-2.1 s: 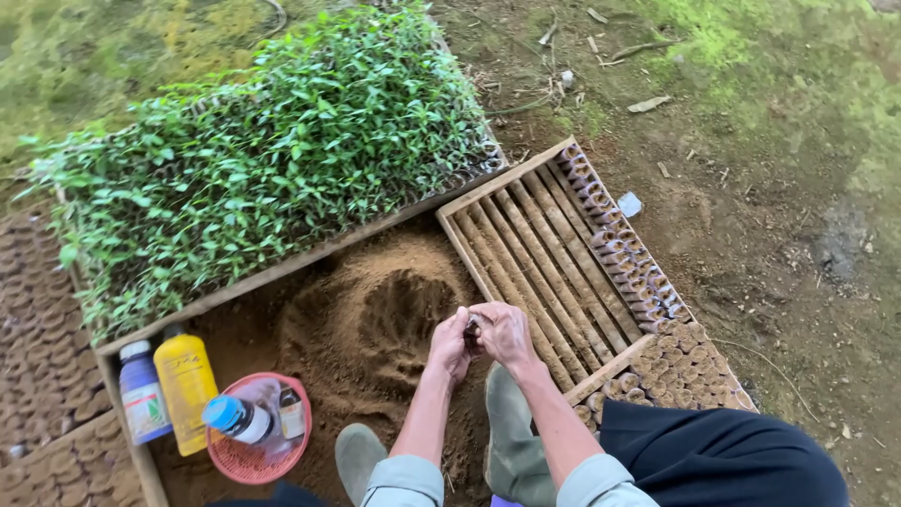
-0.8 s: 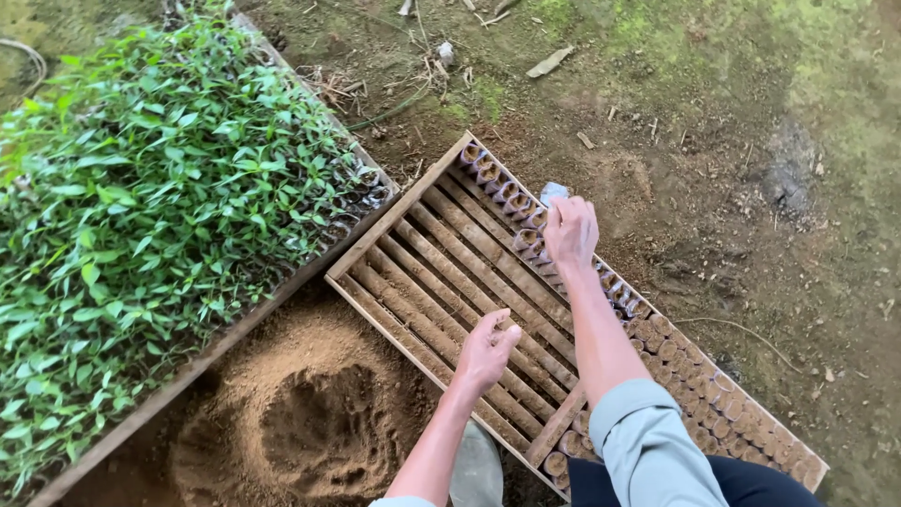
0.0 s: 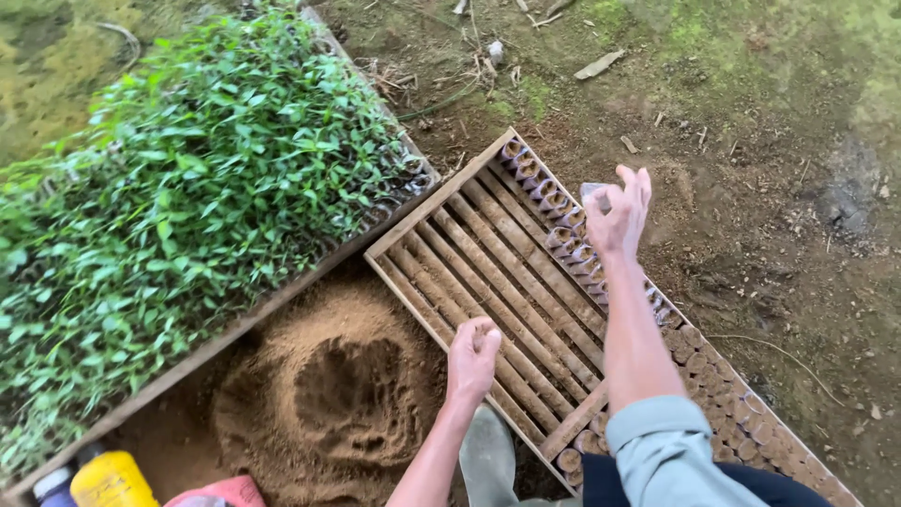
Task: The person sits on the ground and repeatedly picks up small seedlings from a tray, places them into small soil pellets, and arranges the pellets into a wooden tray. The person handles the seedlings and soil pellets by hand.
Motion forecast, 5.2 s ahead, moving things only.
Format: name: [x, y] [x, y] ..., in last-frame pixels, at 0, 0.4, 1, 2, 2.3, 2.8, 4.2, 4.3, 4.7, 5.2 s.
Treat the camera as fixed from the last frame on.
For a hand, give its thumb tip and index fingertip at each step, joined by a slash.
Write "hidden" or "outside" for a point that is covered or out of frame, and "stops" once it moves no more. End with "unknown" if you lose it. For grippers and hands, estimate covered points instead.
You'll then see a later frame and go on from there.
small clear plastic seedling sleeve: [594, 197] [451, 319] [353, 417] [335, 430] [343, 429] [332, 453] [328, 448] [332, 444] [338, 427] [336, 422]
left hand: [500, 335]/[497, 324] [424, 336]/[425, 324] [353, 387]/[357, 397] [329, 411]/[335, 412] [336, 405]/[339, 405] [344, 397]/[348, 400] [348, 390]/[357, 383] [343, 393]/[349, 378] [347, 388]/[355, 384] [335, 398]/[350, 384]
right hand: [594, 195]/[600, 200] [451, 324]/[450, 301] [369, 426]/[370, 412] [393, 376]/[388, 372] [356, 411]/[352, 399] [361, 431]/[346, 419] [356, 414]/[365, 417] [358, 410]/[366, 412] [351, 402]/[358, 394] [409, 413]/[401, 392]

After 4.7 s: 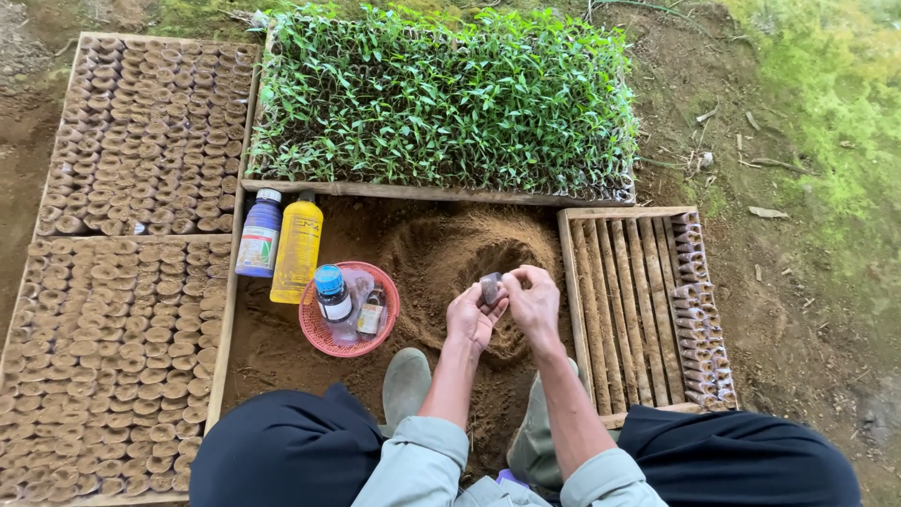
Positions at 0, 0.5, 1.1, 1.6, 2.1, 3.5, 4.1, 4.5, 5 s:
right hand: [506, 280]/[506, 281] [491, 335]/[491, 318] [533, 301]/[534, 294] [512, 285]/[503, 275] [523, 276]/[523, 261] [523, 281]/[528, 275] [499, 281]/[494, 275] [524, 280]/[527, 275] [496, 349]/[508, 336]

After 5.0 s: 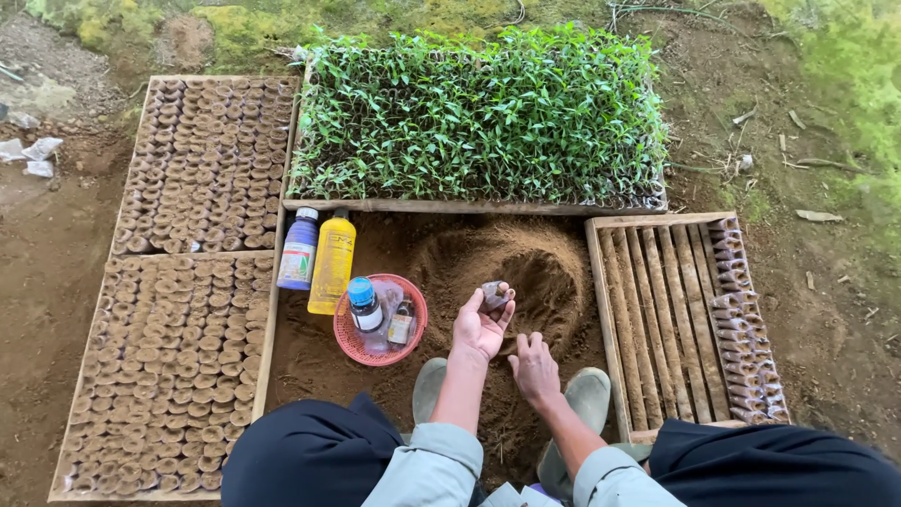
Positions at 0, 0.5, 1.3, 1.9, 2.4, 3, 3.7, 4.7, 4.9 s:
left hand: [477, 287]/[495, 284] [480, 287]/[499, 285] [483, 284]/[502, 287] [485, 285]/[502, 287] [493, 298]/[502, 306] [485, 293]/[502, 287] [477, 287]/[495, 287] [482, 284]/[499, 282] [484, 285]/[500, 283]
right hand: [510, 359]/[522, 346] [538, 312]/[537, 303] [519, 291]/[501, 283] [511, 294]/[501, 282] [512, 298]/[514, 298] [530, 301]/[531, 299] [520, 340]/[517, 339] [510, 298]/[503, 288] [512, 302]/[502, 295]

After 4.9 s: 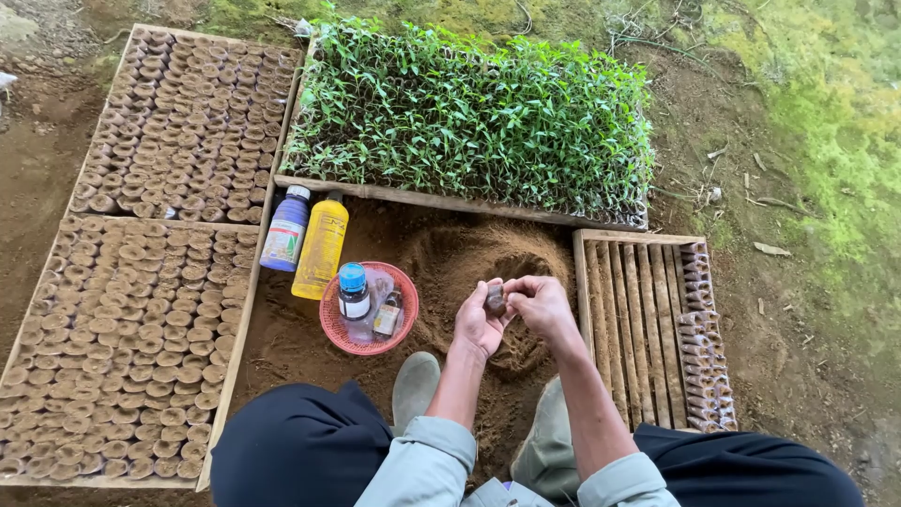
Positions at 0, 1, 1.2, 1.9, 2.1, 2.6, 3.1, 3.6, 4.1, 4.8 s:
left hand: [479, 281]/[495, 281] [482, 297]/[501, 301] [483, 295]/[495, 297] [481, 283]/[499, 282] stops
right hand: [512, 299]/[502, 291] [506, 302]/[505, 298] [504, 309]/[503, 306] [490, 348]/[502, 338] [506, 341]/[505, 343] [540, 291]/[541, 285] [526, 289]/[515, 278] [535, 281]/[533, 270] [503, 348]/[518, 339] [538, 304]/[538, 299]

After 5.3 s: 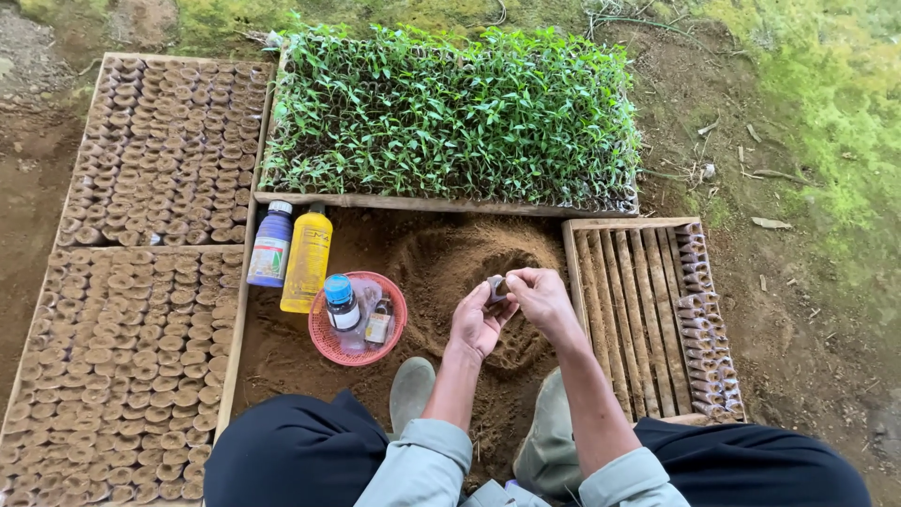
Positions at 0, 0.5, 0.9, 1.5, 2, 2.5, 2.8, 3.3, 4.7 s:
left hand: [483, 283]/[494, 278] [478, 285]/[489, 281] [465, 286]/[480, 282] [469, 282]/[485, 280] [480, 285]/[491, 281] stops
right hand: [510, 277]/[503, 276] [501, 301]/[500, 289] [509, 308]/[514, 296] [505, 323]/[502, 321] [521, 288]/[514, 277] [524, 296]/[506, 279] [507, 290]/[513, 279] [529, 275]/[532, 273] [531, 291]/[528, 284]

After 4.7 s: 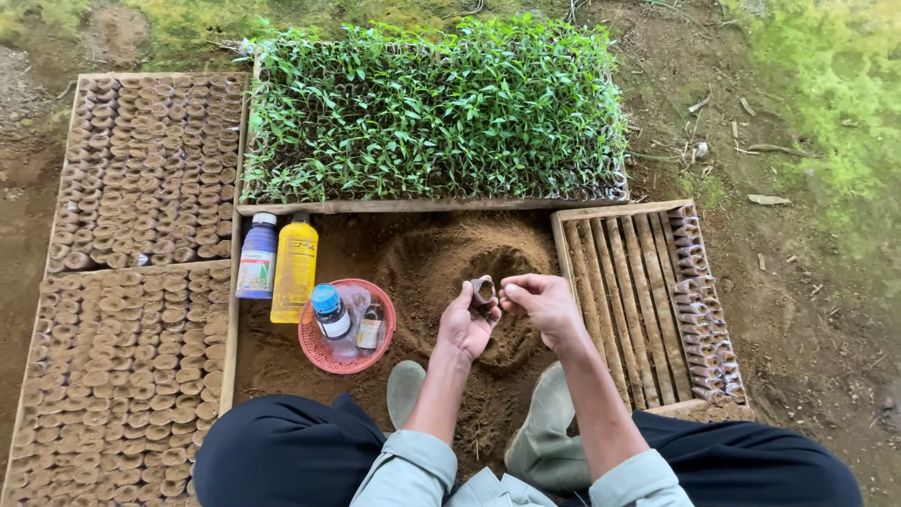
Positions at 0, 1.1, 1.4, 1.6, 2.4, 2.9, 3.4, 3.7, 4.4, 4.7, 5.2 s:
left hand: [463, 282]/[483, 280] [459, 282]/[479, 280] [456, 286]/[477, 282] [454, 284]/[473, 281] [462, 284]/[477, 284] [465, 278]/[481, 277] [460, 278]/[479, 275] [456, 282]/[475, 279] [462, 281]/[481, 281] [465, 282]/[481, 281] [480, 275]/[497, 273]
right hand: [507, 287]/[504, 280] [495, 273]/[498, 268] [493, 315]/[491, 315] [480, 339]/[482, 325] [492, 295]/[486, 284] [483, 278]/[493, 268] [511, 269]/[513, 268] [489, 343]/[500, 335] [492, 293]/[489, 285] [493, 282]/[491, 277] [490, 279]/[498, 268]

